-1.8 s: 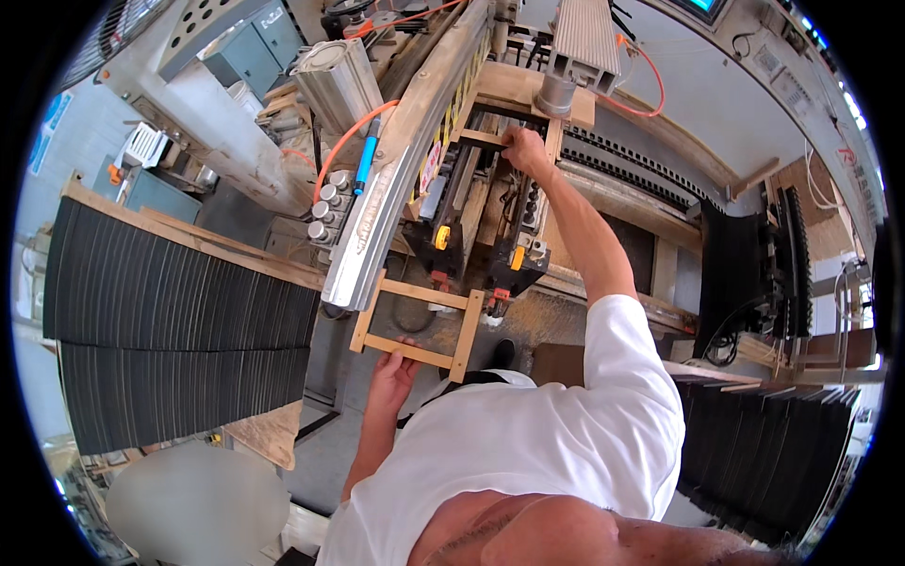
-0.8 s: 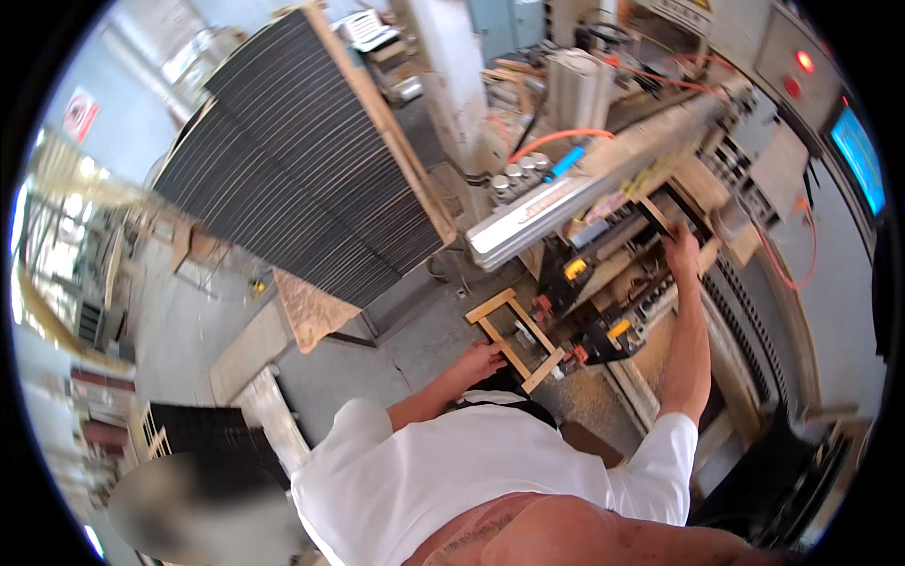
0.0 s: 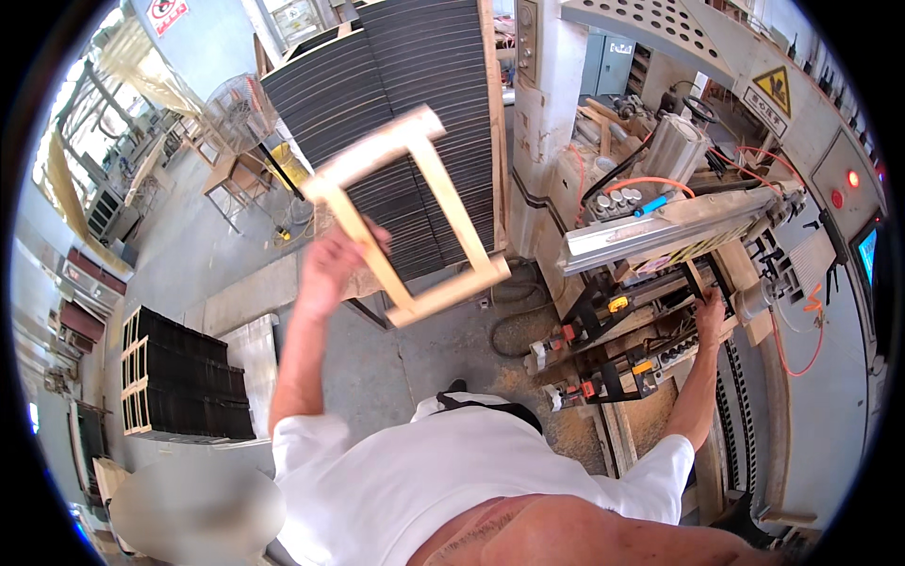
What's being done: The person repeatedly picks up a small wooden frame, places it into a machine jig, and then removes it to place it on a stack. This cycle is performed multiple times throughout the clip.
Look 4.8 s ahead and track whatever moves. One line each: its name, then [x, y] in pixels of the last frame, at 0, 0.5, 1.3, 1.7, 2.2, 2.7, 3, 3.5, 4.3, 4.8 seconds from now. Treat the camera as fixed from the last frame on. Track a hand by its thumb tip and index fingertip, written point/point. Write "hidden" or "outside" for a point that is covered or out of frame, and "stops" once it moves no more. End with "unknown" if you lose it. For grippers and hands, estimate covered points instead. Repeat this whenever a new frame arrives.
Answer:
small wooden frame: [406, 215] [296, 41] [360, 17] hidden hidden hidden hidden hidden hidden hidden
small wooden frame: [711, 279] [709, 289] [709, 289] [709, 289] [709, 289] [709, 289] [709, 289] [684, 312] [617, 339] [555, 341]
small wooden frame: hidden hidden hidden hidden hidden outside [701, 520] [695, 333] [705, 293] [704, 289]
left hand: [364, 244]/[374, 228] [247, 56]/[256, 54] [318, 45]/[318, 35] [309, 14]/outside [582, 414]/[591, 410] [679, 295]/[672, 298] [702, 278]/[692, 287] [655, 328]/[660, 325] [584, 344]/[594, 336] [522, 348]/[530, 339]
right hand: [699, 300]/[707, 292] [644, 281]/[647, 276] [621, 416]/[623, 411] [632, 563]/[654, 560] unknown

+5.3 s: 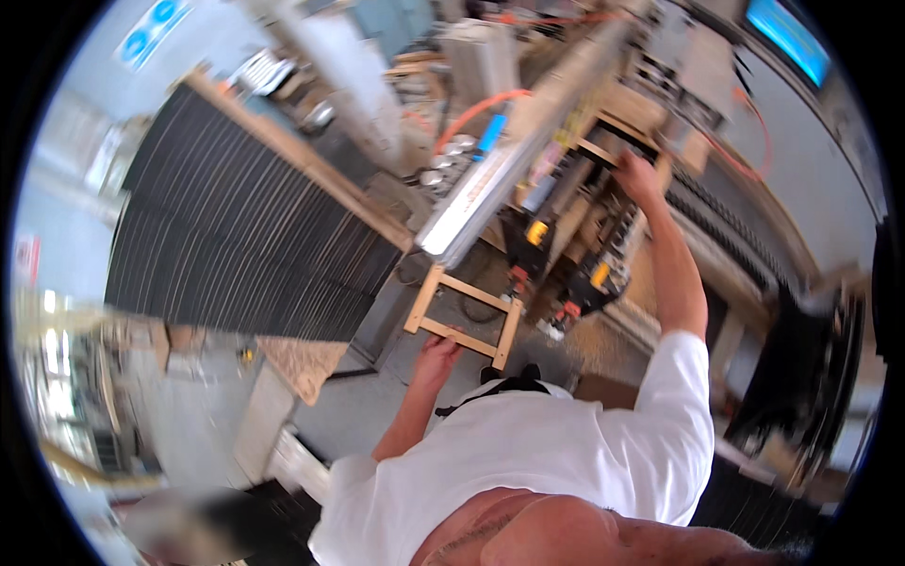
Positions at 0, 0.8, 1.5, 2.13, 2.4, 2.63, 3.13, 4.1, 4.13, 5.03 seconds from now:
small wooden frame: [464, 317] [454, 312] [96, 278] [111, 236] hidden hidden hidden hidden hidden hidden
small wooden frame: [618, 144] [622, 143] [622, 152] [624, 153] [624, 153] [624, 153] [624, 153] [624, 153] [624, 153] [585, 211]
small wooden frame: hidden hidden hidden hidden hidden hidden hidden [720, 328] [712, 309] [622, 166]
left hand: [452, 337]/[454, 327] [433, 335]/[437, 320] [78, 321]/[84, 305] [79, 262]/[84, 251] [107, 324]/[97, 296] [357, 360]/[364, 348] [523, 386]/[528, 377] [602, 148]/[605, 159] [602, 152]/[604, 160] [564, 229]/[567, 219]
right hand: [616, 171]/[621, 162] [620, 169]/[624, 159] [598, 156]/[605, 150] [577, 289]/[581, 284] [617, 349]/[627, 337] [774, 497]/[793, 493] unknown

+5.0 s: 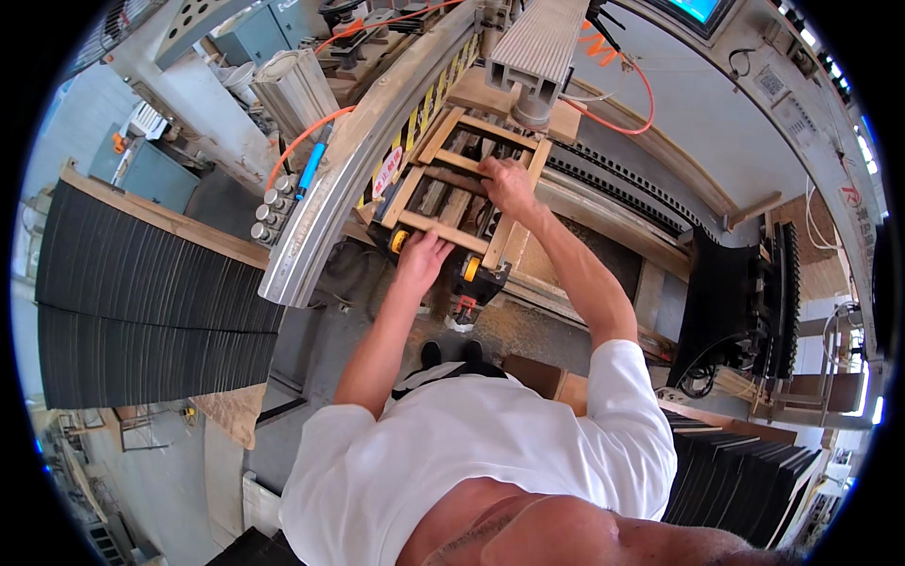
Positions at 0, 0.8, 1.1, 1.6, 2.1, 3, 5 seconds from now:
small wooden frame: [445, 209] [355, 322] [349, 322] [388, 312] [341, 325] hidden hidden
left hand: [431, 230]/[434, 219] [339, 348]/[342, 335] [332, 346]/[335, 336] [365, 334]/[368, 324] [326, 355]/[322, 341] unknown
right hand: [486, 182]/[484, 170] [477, 160]/[482, 148] [474, 162]/[478, 149] [472, 162]/[473, 148] [471, 161]/[473, 147] [429, 198]/[432, 185] [684, 559]/[707, 548]

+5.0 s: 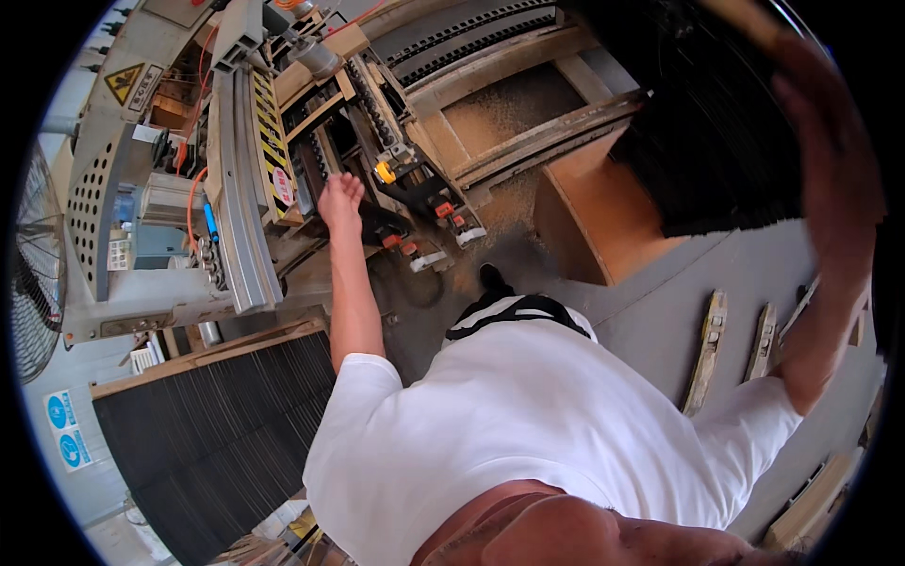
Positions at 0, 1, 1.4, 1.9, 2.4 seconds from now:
small wooden frame: [311, 105] [330, 136] [336, 146] [360, 246] [367, 319]
small wooden frame: [756, 21] [340, 114] [332, 110] [318, 103] [315, 98]
left hand: [334, 172]/[343, 170] [354, 155]/[353, 146] [353, 168]/[351, 162] [384, 282]/[377, 271] [390, 341]/[386, 333]
right hand: [771, 131]/[761, 77] [359, 135]/[351, 128] [357, 127]/[346, 118] [337, 114]/[330, 109] [333, 114]/[320, 102]

